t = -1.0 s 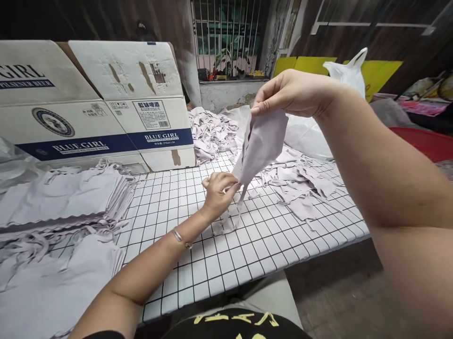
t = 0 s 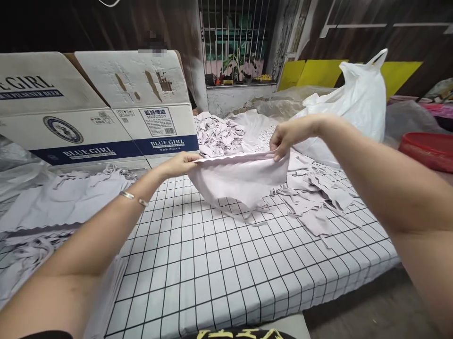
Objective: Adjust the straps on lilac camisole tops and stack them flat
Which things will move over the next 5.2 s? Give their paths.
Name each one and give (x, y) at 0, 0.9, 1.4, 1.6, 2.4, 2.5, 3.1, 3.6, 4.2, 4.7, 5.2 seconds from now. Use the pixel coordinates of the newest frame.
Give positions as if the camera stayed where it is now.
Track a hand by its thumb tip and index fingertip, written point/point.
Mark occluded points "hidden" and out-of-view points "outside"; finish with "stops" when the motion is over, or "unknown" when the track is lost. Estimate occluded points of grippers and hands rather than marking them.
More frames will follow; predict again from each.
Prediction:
lilac camisole top: (241, 179) (217, 276) (217, 268) (216, 270) (211, 270) (213, 271) (214, 276) (216, 279) (215, 280) (204, 282) (208, 279)
left hand: (201, 165)/(206, 166) (166, 281)/(168, 284) (169, 208)/(169, 205) (161, 187)/(164, 181) (180, 225)/(184, 222) (187, 248)/(187, 243) (201, 261)/(201, 262) (203, 258)/(204, 262) (202, 259)/(203, 262) (183, 282)/(183, 258) (176, 300)/(180, 296)
right hand: (273, 157)/(278, 153) (260, 307)/(242, 271) (212, 338)/(196, 284) (209, 336)/(195, 288) (189, 218)/(192, 215) (194, 211)/(198, 209) (198, 232)/(207, 231) (208, 250)/(212, 252) (207, 253)/(211, 254) (189, 240)/(195, 226) (240, 249)/(244, 247)

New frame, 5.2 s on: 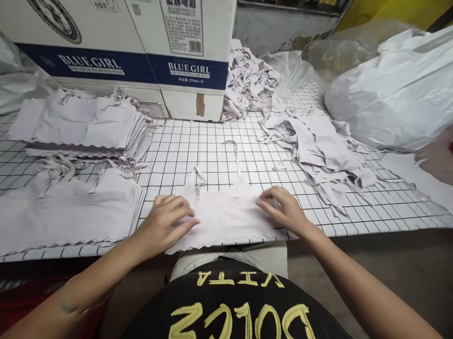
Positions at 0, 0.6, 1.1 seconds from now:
lilac camisole top: (225, 217) (225, 218) (234, 217)
left hand: (199, 226)/(200, 224) (270, 221)/(279, 204) (256, 170)/(267, 171)
right hand: (257, 200)/(261, 199) (234, 130)/(239, 130) (270, 197)/(259, 182)

